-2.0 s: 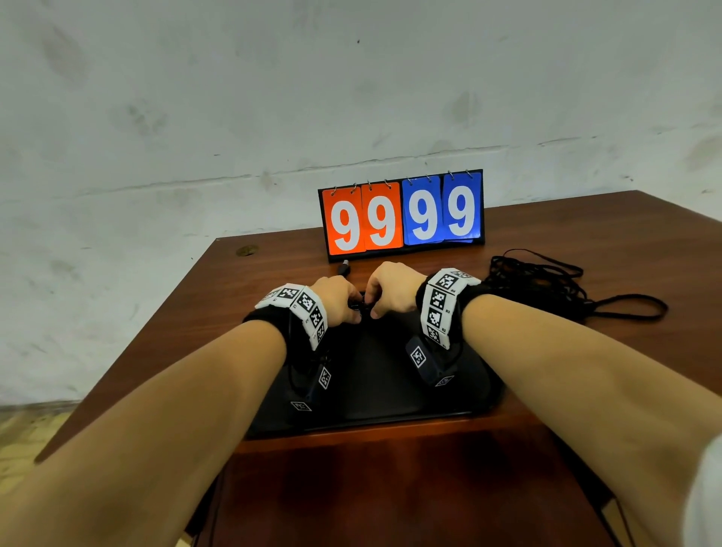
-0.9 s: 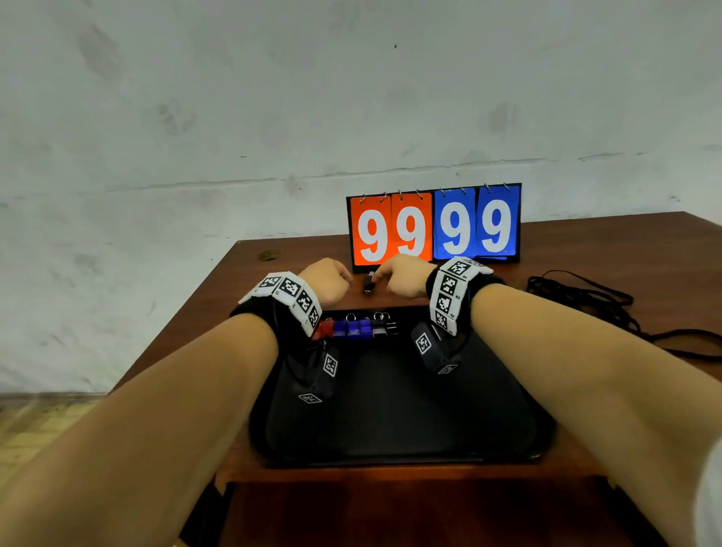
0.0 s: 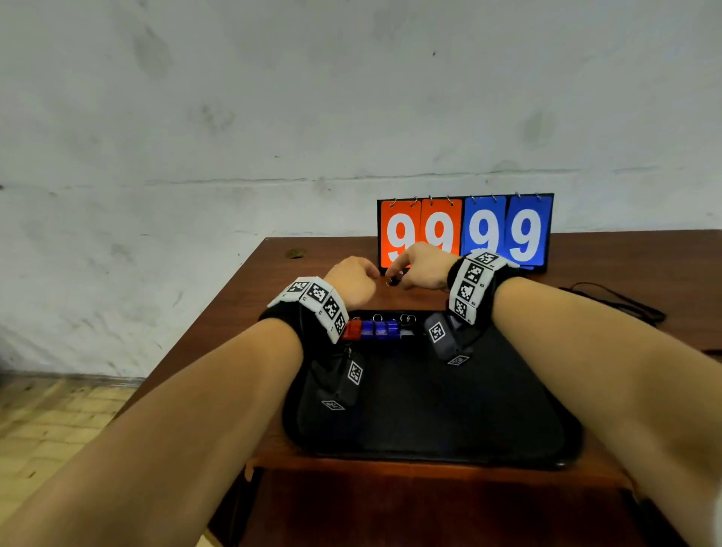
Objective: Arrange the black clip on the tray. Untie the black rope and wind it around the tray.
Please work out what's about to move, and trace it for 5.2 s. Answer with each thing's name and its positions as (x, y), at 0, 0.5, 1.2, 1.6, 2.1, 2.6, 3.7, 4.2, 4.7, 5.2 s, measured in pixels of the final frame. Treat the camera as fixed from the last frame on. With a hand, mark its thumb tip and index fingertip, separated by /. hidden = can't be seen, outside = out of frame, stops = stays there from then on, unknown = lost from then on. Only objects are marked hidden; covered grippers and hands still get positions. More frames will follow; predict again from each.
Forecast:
black binder clip: (395, 280) (438, 289) (443, 312) (436, 312) (420, 327) (419, 331) (424, 322) (430, 332) stops
left hand: (369, 284)/(380, 277) (440, 301)/(436, 285) (449, 321)/(447, 307) (425, 299)/(432, 302) (403, 339)/(402, 317) (404, 336)/(406, 319) (408, 332)/(406, 313) (470, 322)/(461, 306) (621, 348)/(621, 340) (622, 366)/(630, 356)
right hand: (403, 285)/(387, 277) (443, 291)/(443, 287) (449, 329)/(440, 298) (444, 318)/(438, 303) (435, 338)/(432, 324) (435, 342)/(429, 326) (425, 337)/(424, 310) (460, 333)/(453, 308) (702, 362)/(679, 333) (712, 397)/(684, 369)

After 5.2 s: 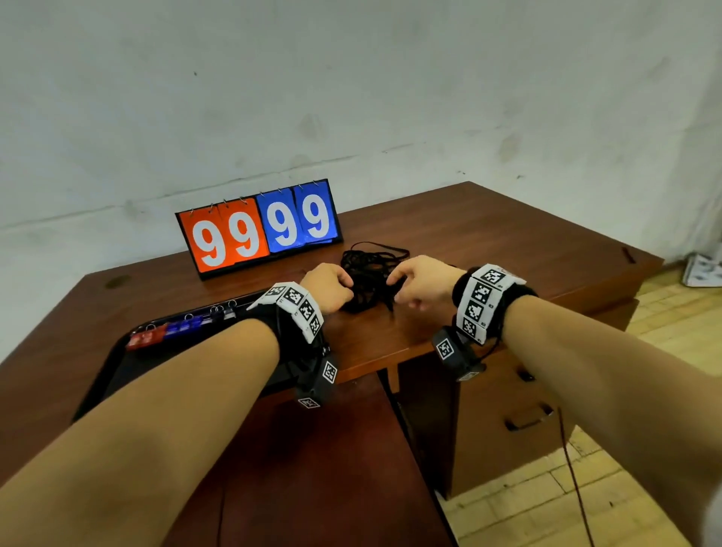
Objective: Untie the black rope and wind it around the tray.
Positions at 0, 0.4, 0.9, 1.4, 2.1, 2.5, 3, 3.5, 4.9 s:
black rope: hidden hidden (368, 274) (368, 271) (343, 209) (327, 219) (295, 208) (218, 219) (124, 384)
left hand: (352, 296)/(355, 287) (330, 286)/(338, 276) (347, 277)/(359, 276) (352, 282)/(358, 283) (360, 216)/(346, 197) (338, 202)/(337, 201) (264, 196)/(270, 199) (180, 226)/(187, 227) (64, 374)/(70, 380)
right hand: (397, 298)/(387, 286) (397, 278)/(390, 281) (381, 280)/(379, 280) (388, 282)/(379, 278) (369, 204)/(351, 194) (345, 225)/(326, 215) (335, 222)/(332, 235) (320, 210)/(315, 217) (316, 318)/(318, 322)

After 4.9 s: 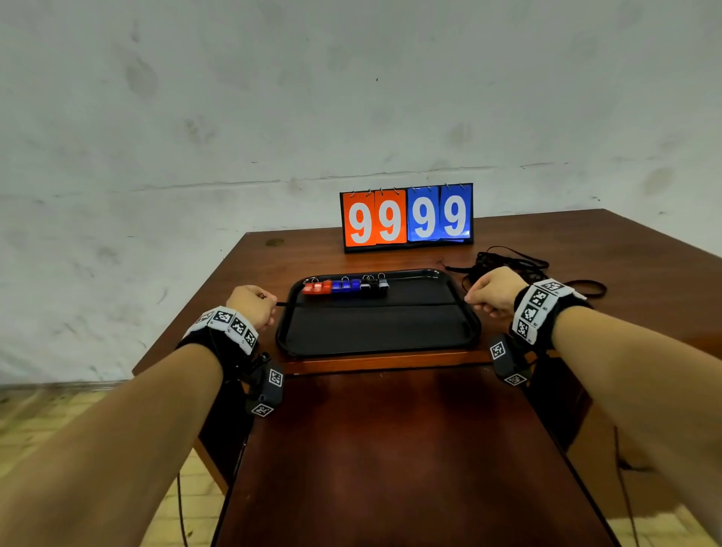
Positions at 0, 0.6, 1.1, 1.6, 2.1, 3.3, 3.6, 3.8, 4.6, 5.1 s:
black rope: (372, 305) (372, 317) (385, 323) (461, 295) stops
black rope: hidden hidden hidden hidden hidden (564, 258) (563, 245) (564, 248) (535, 230) (510, 218)
left hand: (270, 298)/(275, 304) (274, 306)/(279, 311) (278, 302)/(265, 297) (412, 267)/(415, 275) (504, 267)/(506, 272) (544, 254)/(558, 241) (567, 250)/(575, 235) (565, 247)/(563, 242) (516, 217)/(524, 219) (442, 205)/(449, 203)
right hand: (470, 301)/(472, 305) (474, 301)/(472, 304) (479, 295)/(480, 294) (543, 282)/(543, 285) (587, 289)/(580, 286) (578, 252)/(575, 252) (574, 239)/(574, 239) (569, 243)/(574, 244) (545, 233)/(535, 238) (566, 228)/(553, 230)

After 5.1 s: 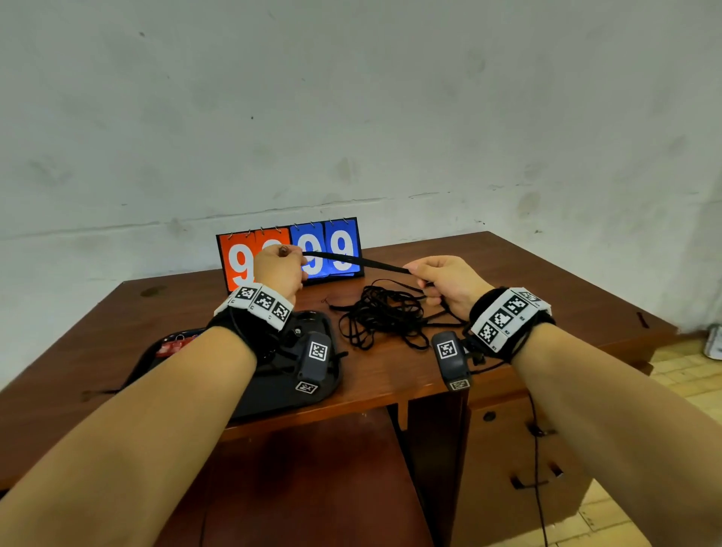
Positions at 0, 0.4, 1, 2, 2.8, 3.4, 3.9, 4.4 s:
black rope: (361, 261) (326, 268) (236, 311) (254, 364) (254, 368) hidden hidden hidden
left hand: (293, 251)/(301, 249) (228, 261)/(239, 258) (86, 315)/(89, 314) (109, 381)/(110, 384) (112, 376)/(112, 361) (303, 311)/(306, 307) (332, 295)/(341, 296) (306, 285)/(312, 289)
right hand: (412, 268)/(404, 269) (399, 275)/(393, 278) (321, 300)/(319, 300) (336, 357)/(338, 359) (330, 350)/(330, 352) (398, 312)/(392, 309) (392, 299)/(386, 296) (337, 312)/(335, 314)

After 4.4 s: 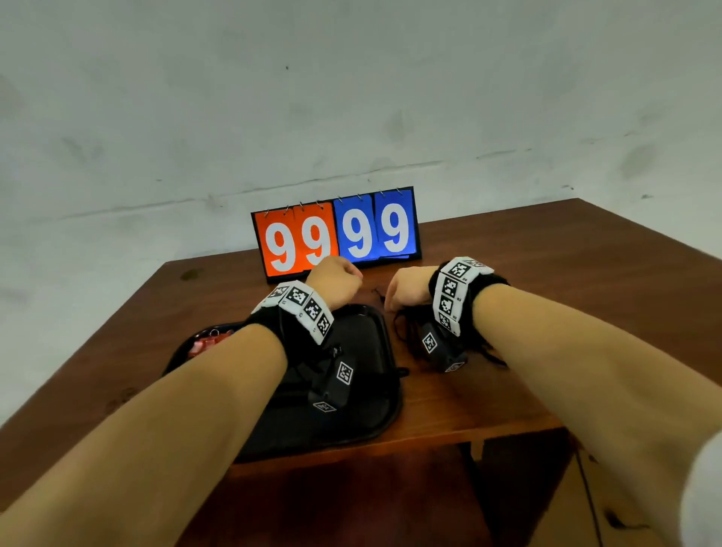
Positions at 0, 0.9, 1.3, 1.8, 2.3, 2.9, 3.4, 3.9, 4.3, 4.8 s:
black rope: (389, 302) (414, 262) (440, 259) (393, 243) (130, 348) (81, 467) (123, 501) (143, 499) (125, 528) (170, 531)
left hand: (352, 275)/(360, 279) (407, 259)/(413, 234) (415, 246)/(417, 248) (333, 214)/(340, 217) (174, 260)/(181, 262) (117, 352)/(126, 358) (145, 378)/(137, 382) (152, 385)/(145, 389) (150, 377)/(145, 371) (294, 331)/(303, 335)
right hand: (391, 309)/(388, 309) (417, 260)/(413, 253) (422, 248)/(422, 245) (434, 217)/(427, 220) (392, 252)/(385, 255) (374, 334)/(367, 337) (397, 362)/(392, 369) (396, 367)/(392, 373) (390, 362)/(389, 367) (459, 328)/(452, 317)

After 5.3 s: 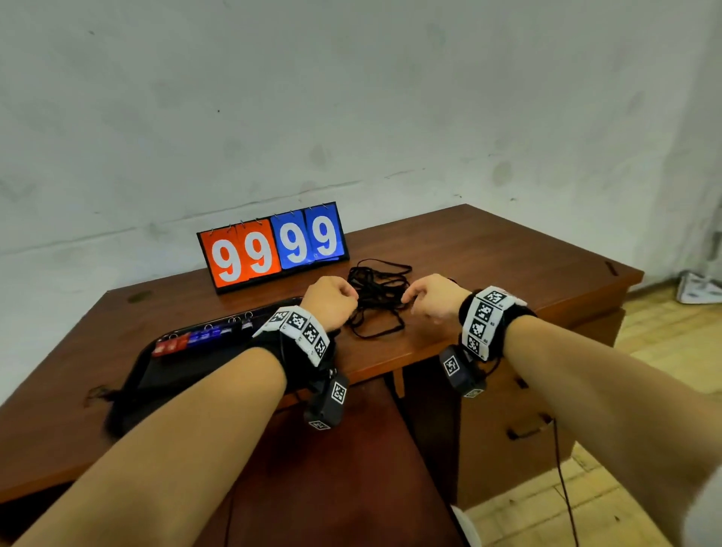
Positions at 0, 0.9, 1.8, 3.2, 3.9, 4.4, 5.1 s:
black rope: (395, 305) (380, 272) (385, 238) (390, 277) (388, 275) (381, 283) (388, 300)
left hand: (351, 298)/(358, 299) (383, 293)/(386, 259) (353, 267)/(358, 275) (375, 278)/(381, 268) (376, 272)/(379, 277) (362, 269)/(371, 278) (389, 287)/(399, 286)
right hand: (416, 312)/(403, 306) (387, 258)/(390, 259) (441, 206)/(438, 203) (399, 258)/(392, 262) (406, 258)/(393, 257) (407, 270)/(394, 268) (400, 274)/(389, 270)

